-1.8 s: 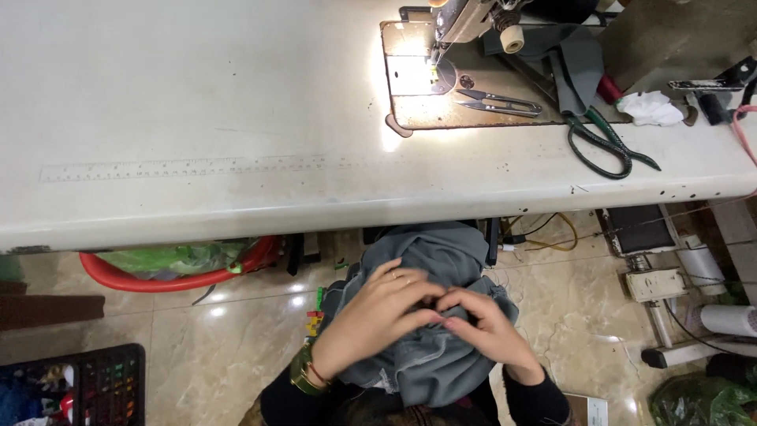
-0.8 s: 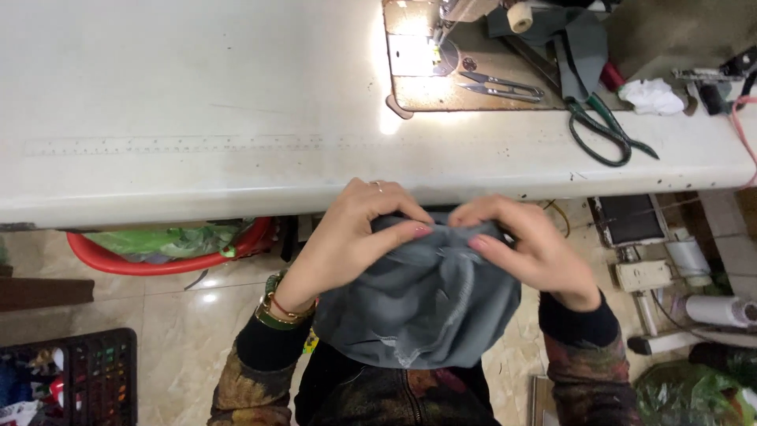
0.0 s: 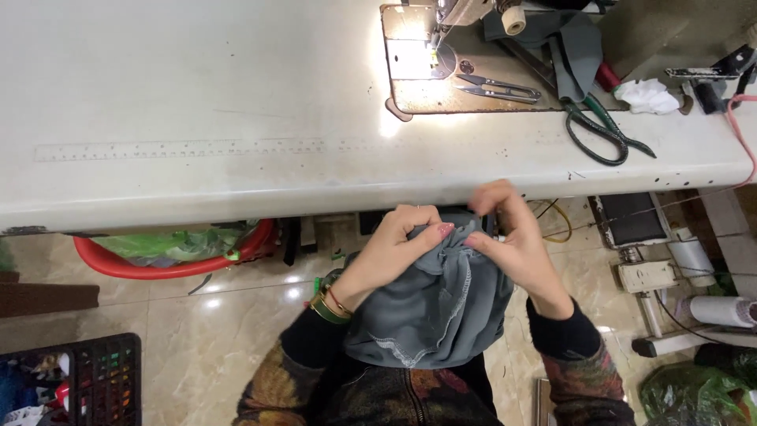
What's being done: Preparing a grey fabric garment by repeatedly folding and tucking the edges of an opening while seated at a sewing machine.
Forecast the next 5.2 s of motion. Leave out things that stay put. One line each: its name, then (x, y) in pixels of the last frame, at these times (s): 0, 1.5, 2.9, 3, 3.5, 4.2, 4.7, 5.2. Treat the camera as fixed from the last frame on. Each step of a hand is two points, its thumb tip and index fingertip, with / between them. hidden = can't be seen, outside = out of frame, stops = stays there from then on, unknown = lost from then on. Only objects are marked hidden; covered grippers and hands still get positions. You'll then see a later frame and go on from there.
grey fabric garment: (431, 291) (427, 289) (433, 318) (431, 319) (420, 313) (416, 324) (416, 318) (419, 317)
left hand: (445, 223)/(436, 247) (437, 229)/(434, 247) (470, 325)/(464, 316) (466, 310)/(456, 302) (453, 296)/(429, 281) (454, 303)/(447, 298) (449, 300)/(434, 288) (451, 296)/(444, 287)
right hand: (462, 234)/(480, 218) (494, 220)/(494, 198) (530, 341)/(520, 335) (515, 327)/(502, 321) (468, 289)/(470, 283) (486, 306)/(480, 305) (472, 293)/(474, 285) (475, 297)/(476, 290)

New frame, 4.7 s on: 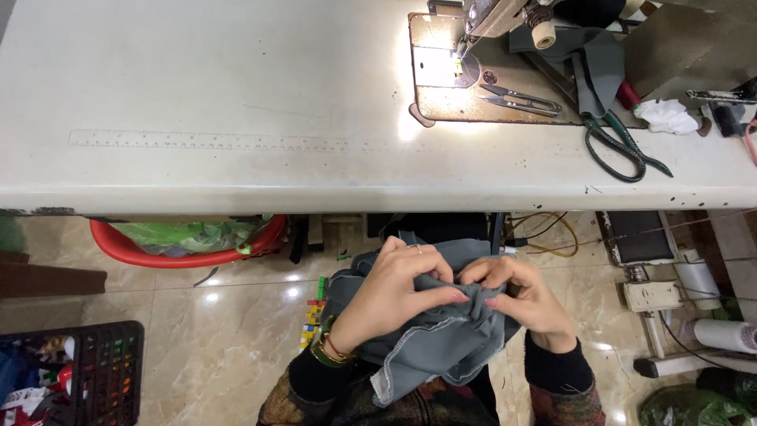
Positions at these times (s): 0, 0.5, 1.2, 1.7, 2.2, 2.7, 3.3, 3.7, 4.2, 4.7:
left hand: (463, 304)/(448, 291) (464, 299)/(458, 291) (455, 284)/(452, 278) (457, 281)/(445, 283) (467, 278)/(451, 284) (466, 270)/(444, 285) (460, 267)/(447, 283) (451, 274)/(445, 271) (461, 290)/(434, 297) (466, 298)/(440, 306)
right hand: (484, 299)/(486, 291) (487, 303)/(489, 296) (479, 279)/(487, 265) (471, 280)/(476, 280) (472, 280)/(475, 278) (487, 261)/(494, 264) (497, 272)/(506, 281) (462, 271)/(470, 280) (466, 276)/(457, 281) (473, 292)/(479, 297)

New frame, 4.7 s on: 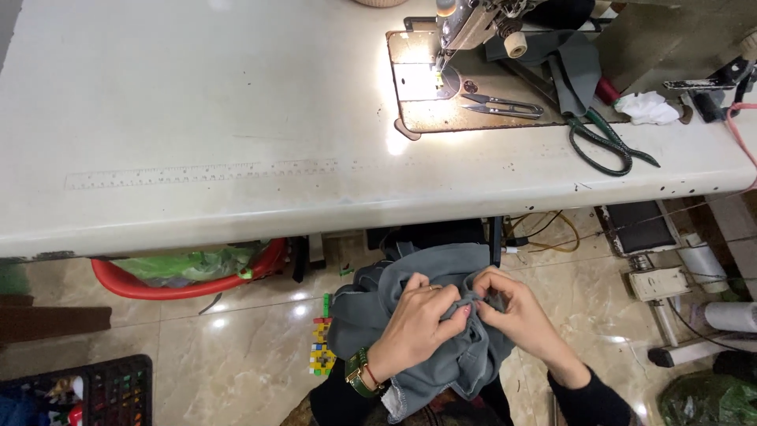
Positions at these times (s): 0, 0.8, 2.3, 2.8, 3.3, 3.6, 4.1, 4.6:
left hand: (466, 307)/(441, 317) (421, 308)/(418, 304) (453, 319)/(441, 316) (447, 313)/(429, 312) (455, 308)/(434, 315) (437, 298)/(425, 303) (442, 309)/(440, 306) (431, 307)/(423, 316)
right hand: (473, 300)/(480, 304) (448, 292)/(456, 299) (479, 316)/(487, 326) (470, 307)/(476, 315) (511, 268)/(511, 271) (494, 293)/(500, 296) (499, 297)/(489, 296) (475, 310)/(473, 299)

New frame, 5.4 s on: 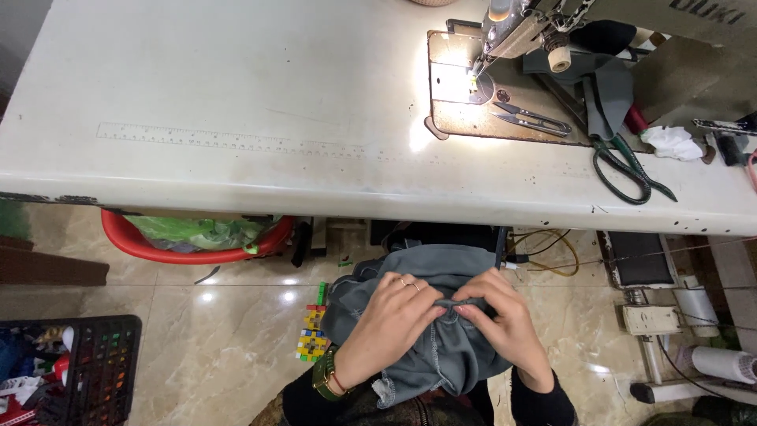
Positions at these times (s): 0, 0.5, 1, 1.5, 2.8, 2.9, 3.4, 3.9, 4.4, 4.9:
grey fabric garment: (426, 324) (426, 322) (426, 321) (423, 325) (428, 318) (426, 319) (422, 321) (440, 315) (427, 317) (432, 316)
left hand: (443, 308)/(436, 307) (455, 323)/(428, 321) (435, 332)/(414, 323) (431, 323)/(443, 308) (450, 316)/(414, 330) (449, 325)/(438, 316) (462, 330)/(446, 334) (416, 329)/(402, 330) (446, 312)/(456, 302) (457, 321)/(465, 308)
right hand: (458, 307)/(455, 302) (456, 306)/(455, 297) (447, 311)/(449, 312) (449, 313)/(455, 311) (518, 285)/(520, 292) (505, 299)/(510, 309) (480, 322)/(490, 333) (525, 311)/(526, 302) (474, 306)/(455, 309) (467, 322)/(468, 323)

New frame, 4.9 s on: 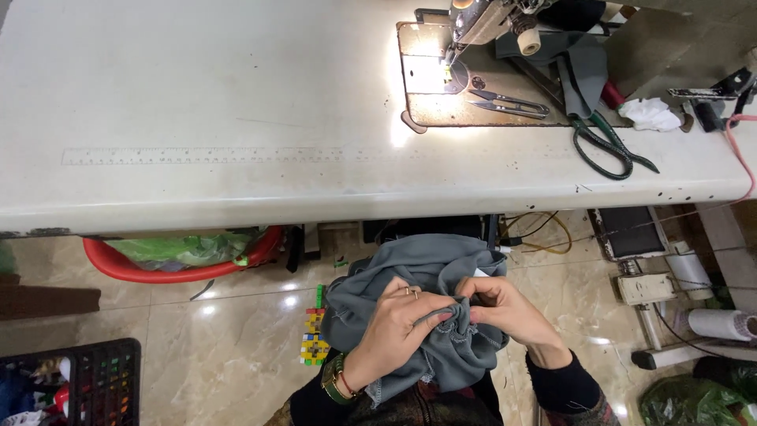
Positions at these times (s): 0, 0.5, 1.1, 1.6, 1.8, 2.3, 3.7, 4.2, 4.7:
left hand: (448, 315)/(455, 301) (447, 309)/(431, 307) (439, 301)/(417, 311) (447, 314)/(450, 303) (456, 313)/(447, 308) (455, 301)/(436, 314) (466, 323)/(468, 320) (465, 319)/(465, 296) (455, 322)/(451, 316)
right hand: (459, 314)/(460, 315) (475, 292)/(486, 301) (500, 265)/(504, 276) (467, 306)/(478, 308) (462, 310)/(474, 311) (475, 291)/(478, 285) (474, 317)/(466, 318) (473, 310)/(477, 320) (495, 279)/(495, 287)

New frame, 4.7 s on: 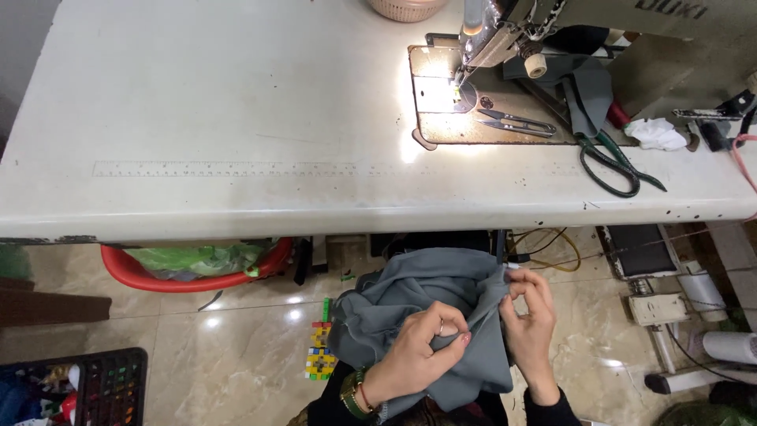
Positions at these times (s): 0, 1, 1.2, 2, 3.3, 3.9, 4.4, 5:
grey fabric garment: (426, 325) (429, 323) (440, 319) (428, 321) (433, 321) (429, 320) (433, 323) (436, 314)
left hand: (468, 336)/(464, 330) (428, 320)/(413, 319) (424, 324)/(415, 306) (445, 305)/(459, 290) (475, 338)/(436, 334) (471, 337)/(450, 342) (474, 349)/(450, 352) (416, 305)/(409, 319)
right hand: (507, 294)/(507, 302) (472, 338)/(472, 314) (544, 290)/(536, 288) (475, 299)/(504, 301) (479, 320)/(484, 327) (485, 314)/(490, 324) (488, 342)/(478, 307) (541, 282)/(537, 264)

